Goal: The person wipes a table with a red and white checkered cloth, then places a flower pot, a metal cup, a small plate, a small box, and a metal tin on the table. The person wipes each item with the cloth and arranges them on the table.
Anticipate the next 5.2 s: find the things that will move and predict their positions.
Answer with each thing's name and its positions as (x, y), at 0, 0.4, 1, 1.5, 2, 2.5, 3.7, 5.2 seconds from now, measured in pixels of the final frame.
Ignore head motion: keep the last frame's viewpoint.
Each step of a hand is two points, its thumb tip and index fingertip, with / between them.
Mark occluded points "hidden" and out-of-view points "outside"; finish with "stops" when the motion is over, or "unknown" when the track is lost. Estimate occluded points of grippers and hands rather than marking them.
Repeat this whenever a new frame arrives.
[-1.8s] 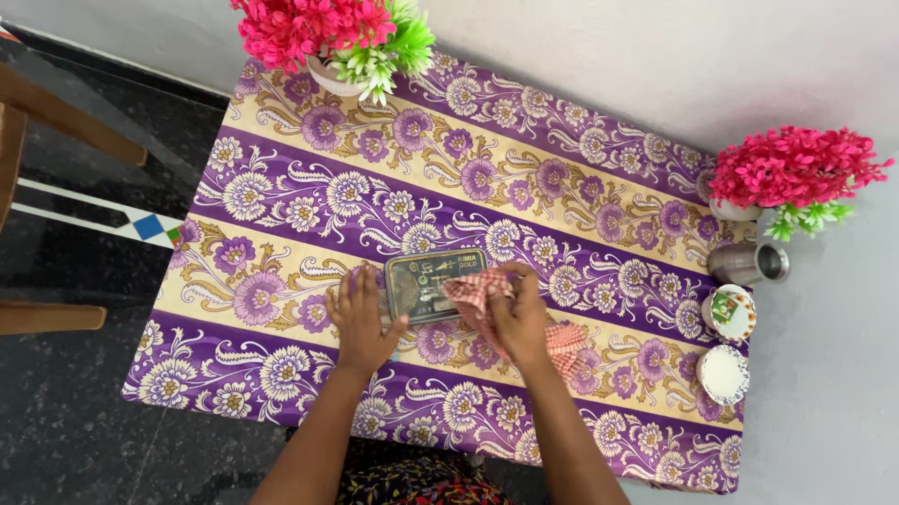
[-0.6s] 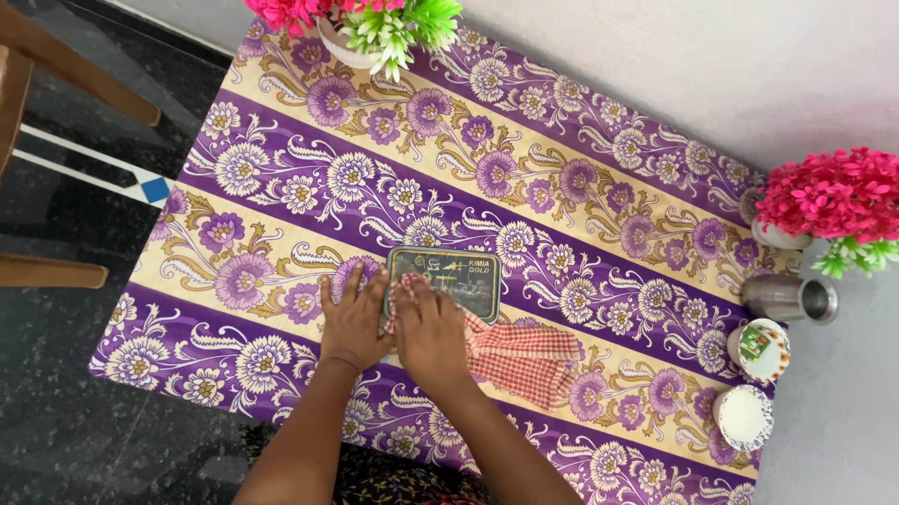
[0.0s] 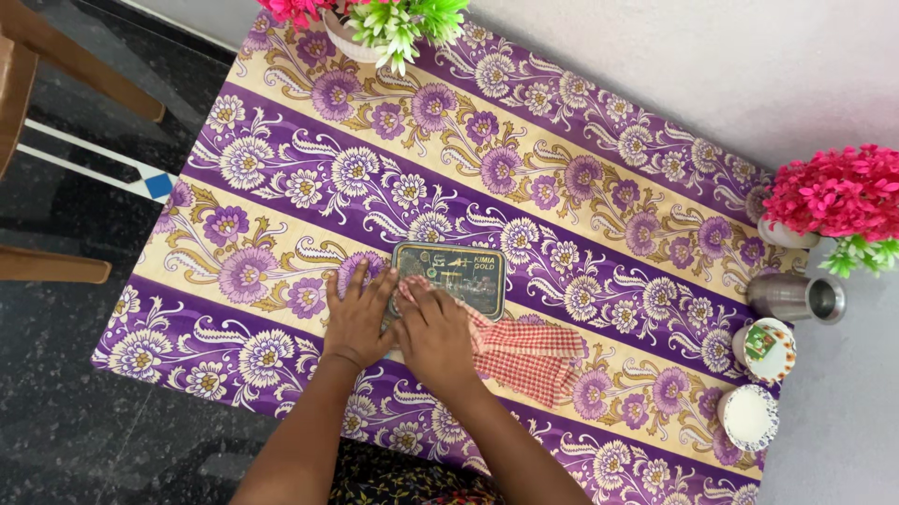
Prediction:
dark rectangular box with printed lid: (448, 282) (443, 282) (447, 278) (446, 282) (444, 281) (445, 275) (435, 270) (426, 274)
red and white checkered cloth: (514, 352) (529, 350) (513, 350) (523, 352) (530, 346) (517, 345) (518, 339) (535, 338)
left hand: (401, 322)/(392, 270) (403, 317)/(389, 269) (399, 318)/(391, 266) (406, 318)/(393, 269) (406, 317)/(390, 269) (401, 312)/(389, 263) (395, 303)/(382, 258) (437, 263)/(430, 228)
right hand: (400, 322)/(404, 298) (442, 273)/(448, 260) (407, 308)/(406, 281) (430, 306)/(426, 291) (462, 273)/(454, 261) (414, 310)/(411, 283) (485, 285)/(499, 268) (444, 233)/(452, 203)

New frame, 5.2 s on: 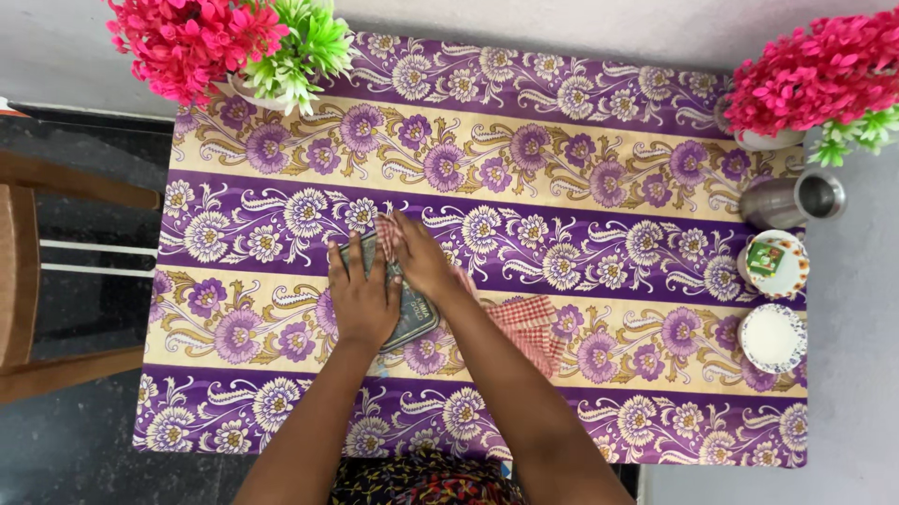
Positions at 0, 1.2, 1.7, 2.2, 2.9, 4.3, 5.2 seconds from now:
red and white checkered cloth: (517, 323) (508, 320) (510, 341) (505, 327) (509, 327) (500, 326) (502, 329)
left hand: (395, 277)/(379, 245) (391, 270)/(375, 237) (399, 271)/(369, 235) (438, 289)/(374, 229) (395, 346)/(435, 286) (413, 330)/(385, 254) (411, 328)/(385, 250)
right hand: (398, 244)/(399, 213) (405, 260)/(410, 246) (489, 329)/(479, 316) (500, 334)/(505, 304) (506, 336)/(512, 306) (458, 287)/(455, 297) (456, 310)/(454, 307)

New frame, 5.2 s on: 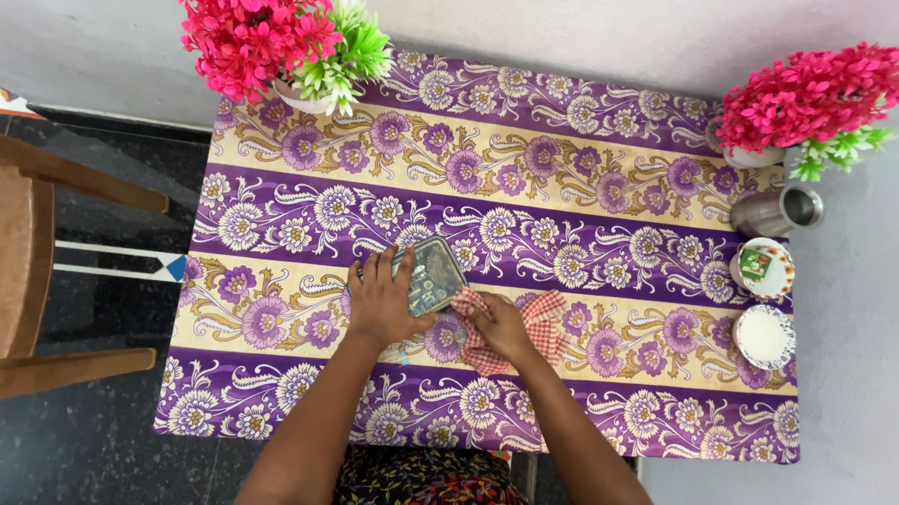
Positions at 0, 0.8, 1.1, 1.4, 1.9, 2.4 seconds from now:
red and white checkered cloth: (514, 330) (521, 330) (506, 312) (477, 287) (521, 320) (511, 313)
left hand: (432, 322)/(409, 247) (396, 290)/(459, 264) (443, 323)/(407, 231) (444, 330)/(405, 240) stops
right hand: (470, 310)/(468, 308) (531, 312)/(527, 297) (516, 285)/(525, 254) (450, 224)/(448, 191) (456, 290)/(452, 271) (435, 238)/(429, 227)

